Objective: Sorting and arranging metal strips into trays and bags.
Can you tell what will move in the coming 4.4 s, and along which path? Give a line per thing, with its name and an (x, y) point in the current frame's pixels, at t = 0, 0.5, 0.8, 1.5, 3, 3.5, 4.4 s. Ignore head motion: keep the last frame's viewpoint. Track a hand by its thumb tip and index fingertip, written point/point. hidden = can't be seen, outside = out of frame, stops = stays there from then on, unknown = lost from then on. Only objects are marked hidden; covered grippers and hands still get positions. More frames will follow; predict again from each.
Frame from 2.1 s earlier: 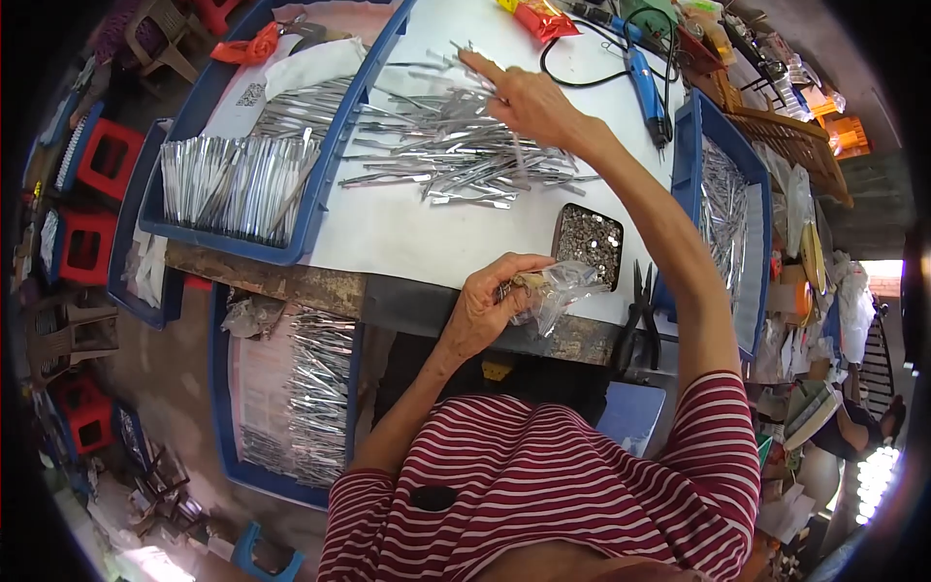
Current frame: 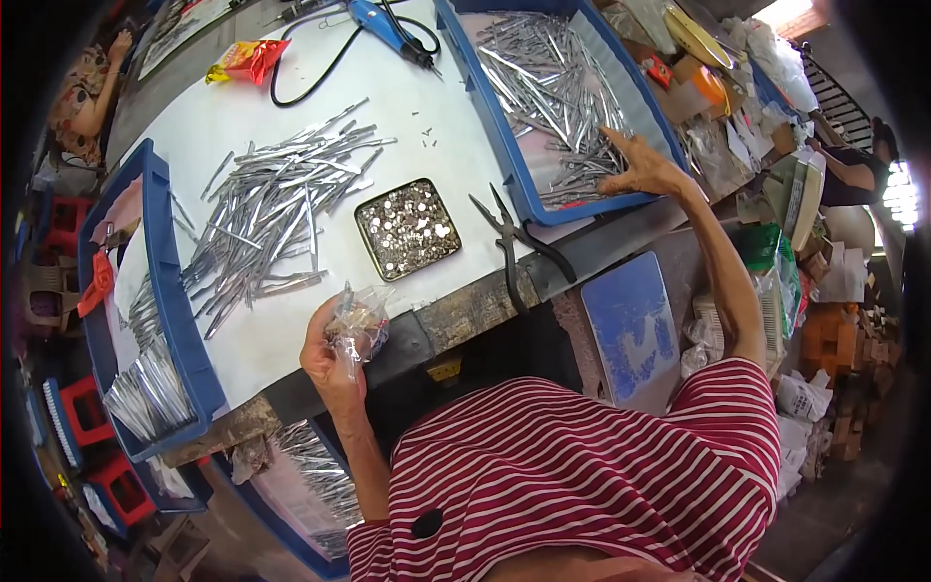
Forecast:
right hand: (608, 191)/(605, 126) (603, 189)/(596, 122) (597, 188)/(590, 123) (592, 183)/(583, 127) (577, 194)/(556, 137) (574, 186)/(564, 151) (565, 191)/(574, 173)

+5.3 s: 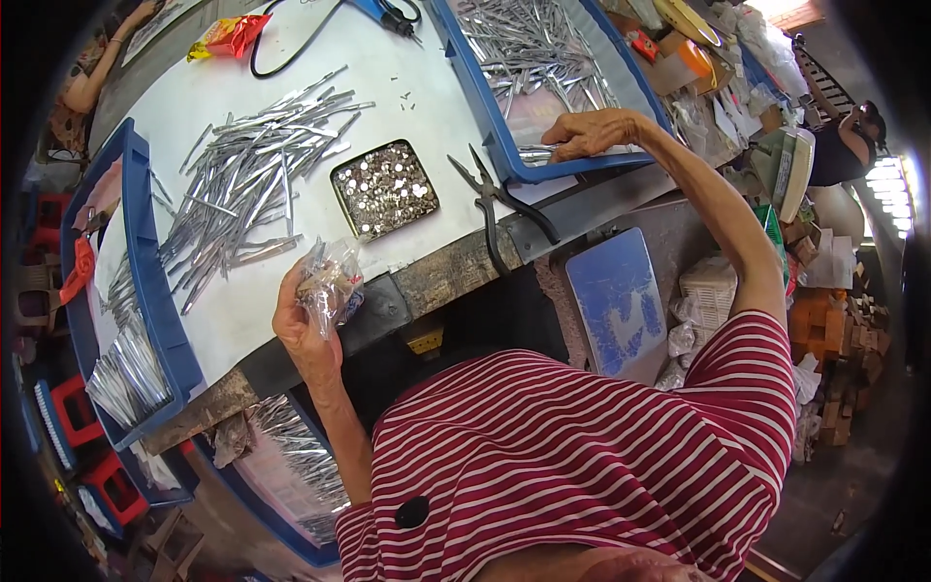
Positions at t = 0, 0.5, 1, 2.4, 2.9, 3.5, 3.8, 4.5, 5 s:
bunch of metal strips: (550, 153) (549, 152) (547, 149) (235, 157) hidden hidden hidden hidden hidden
right hand: (557, 161)/(572, 157) (551, 165)/(556, 168) (552, 165)/(555, 165) (236, 179)/(243, 158) (616, 85)/(620, 83) (620, 124)/(620, 105) (609, 132)/(615, 114) (550, 65)/(551, 65) (598, 155)/(596, 143)

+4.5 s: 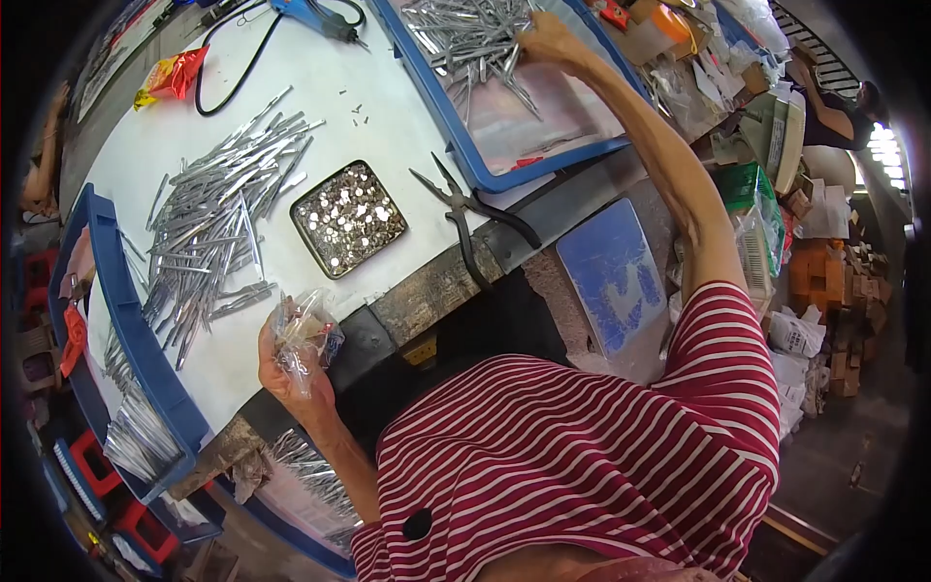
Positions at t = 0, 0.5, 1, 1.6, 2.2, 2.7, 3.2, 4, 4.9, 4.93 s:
few thin metal strips: (560, 143) (560, 143) (562, 147) (565, 147) (564, 99) (524, 43) hidden hidden hidden hidden
right hand: (515, 47)/(516, 46) (577, 141)/(573, 128) (569, 151)/(562, 149) (565, 147)/(562, 150) (564, 108)/(571, 107) (529, 33)/(531, 27) (575, 155)/(574, 152) (554, 71)/(554, 64) (537, 71)/(510, 29) (536, 70)/(508, 29)

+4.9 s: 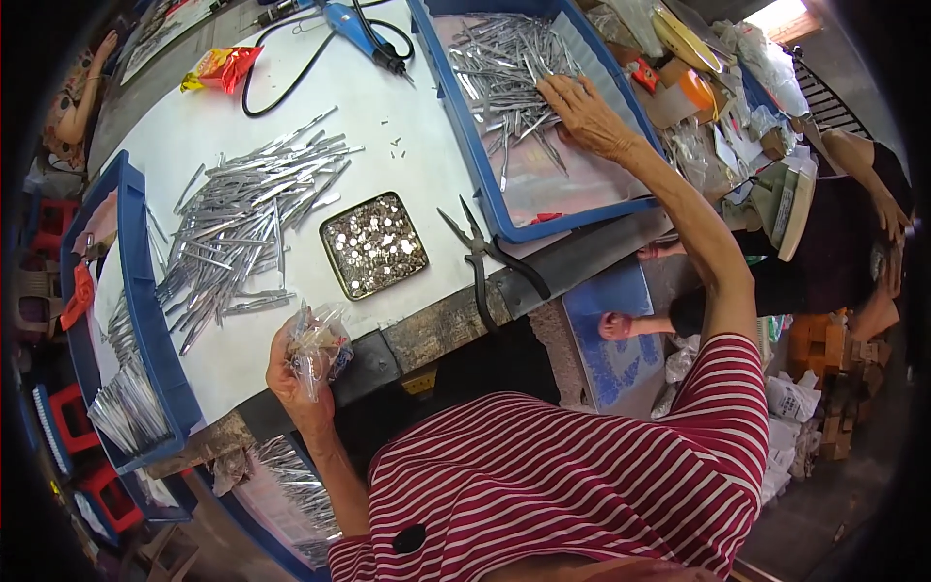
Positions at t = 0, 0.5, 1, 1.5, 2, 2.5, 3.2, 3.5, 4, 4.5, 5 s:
clear plastic snack bag: (317, 345) (316, 349) (317, 351) (319, 348) (320, 349) (321, 346) (326, 348) (328, 344) (329, 346) (333, 337) (332, 332)
bunch of metal strips: hidden hidden hidden hidden hidden hidden hidden (509, 74) (502, 67) (521, 71) (559, 53)
right hand: (563, 125)/(543, 82) (554, 117)/(521, 75) (539, 106)/(496, 66) (536, 107)/(492, 67) (537, 102)/(486, 63) (535, 98)/(485, 63) (544, 95)/(490, 61) (544, 88)/(490, 60) (531, 74)/(487, 52) (543, 80)/(510, 61) (581, 78)/(556, 42)

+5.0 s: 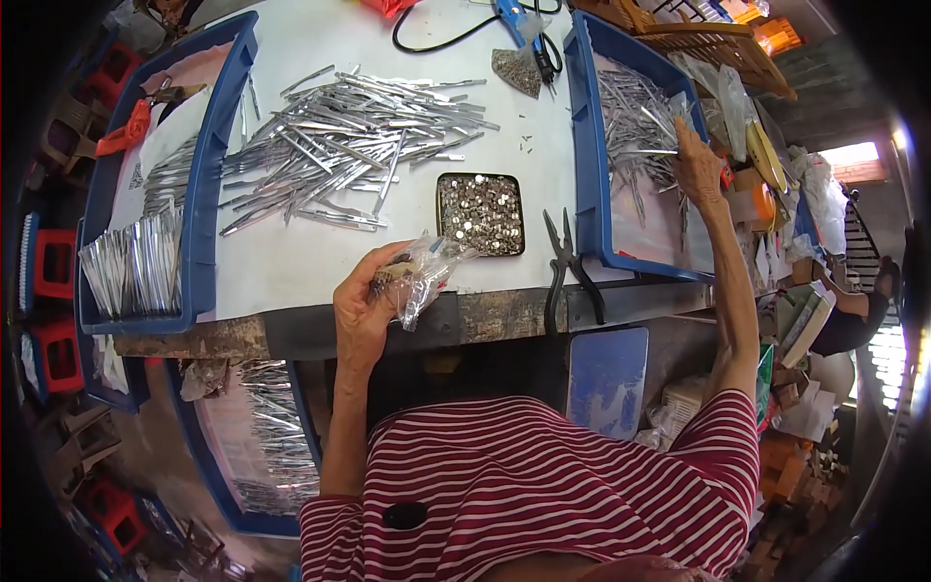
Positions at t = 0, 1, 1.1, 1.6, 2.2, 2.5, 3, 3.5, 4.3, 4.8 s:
clear plastic snack bag: (417, 275) (429, 272) (428, 273) (424, 280) (421, 282) (420, 282) (413, 282) (399, 294) stops
bunch of metal strips: (675, 128) (375, 57) (358, 70) (318, 101) hidden hidden hidden hidden hidden hidden
left hand: (406, 283)/(404, 248) (414, 282)/(415, 245) (415, 283)/(417, 245) (413, 285)/(415, 247) (412, 286)/(415, 252) (411, 285)/(414, 253) (404, 287)/(402, 252) (401, 296)/(385, 257) stops
right hand: (683, 156)/(677, 119) (402, 78)/(374, 63) (381, 91)/(357, 79) (346, 128)/(317, 113) (406, 72)/(413, 65) (424, 88)/(439, 81) (485, 121)/(490, 85) (643, 114)/(631, 76) (638, 121)/(614, 78) (638, 122)/(630, 100)

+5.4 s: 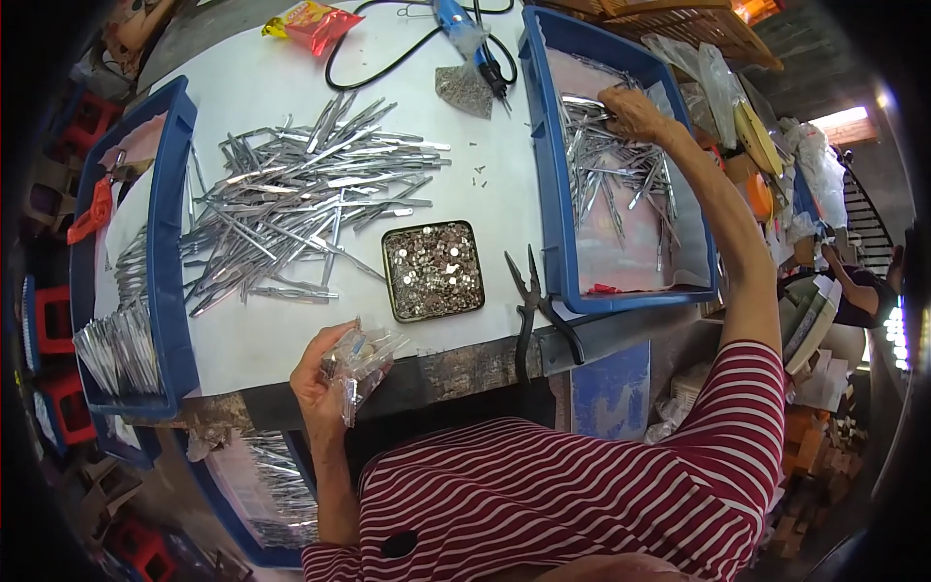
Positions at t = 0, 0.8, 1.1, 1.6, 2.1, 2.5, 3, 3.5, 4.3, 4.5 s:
clear plastic snack bag: (358, 365) (375, 351) (383, 348) (385, 343) (366, 344) (353, 351) (347, 355) (339, 360) (349, 356) (354, 354)
bunch of metal strips: (599, 108) (636, 103) (648, 70) (322, 139) (290, 157) hidden hidden hidden hidden hidden
left hand: (355, 372)/(336, 326) (364, 360)/(362, 322) (370, 358)/(367, 319) (373, 357)/(370, 317) (358, 353)/(350, 316) (356, 361)/(336, 313) (348, 361)/(332, 315) (342, 366)/(323, 318) (349, 363)/(333, 319) (346, 359)/(338, 320)
right hand: (613, 121)/(609, 105) (642, 121)/(642, 114) (650, 102)/(653, 81) (346, 161)/(353, 150) (303, 191)/(304, 174) (610, 174)/(601, 125) (648, 180)/(645, 137) (643, 175)/(631, 143) (639, 147)/(639, 142) (642, 152)/(641, 140)

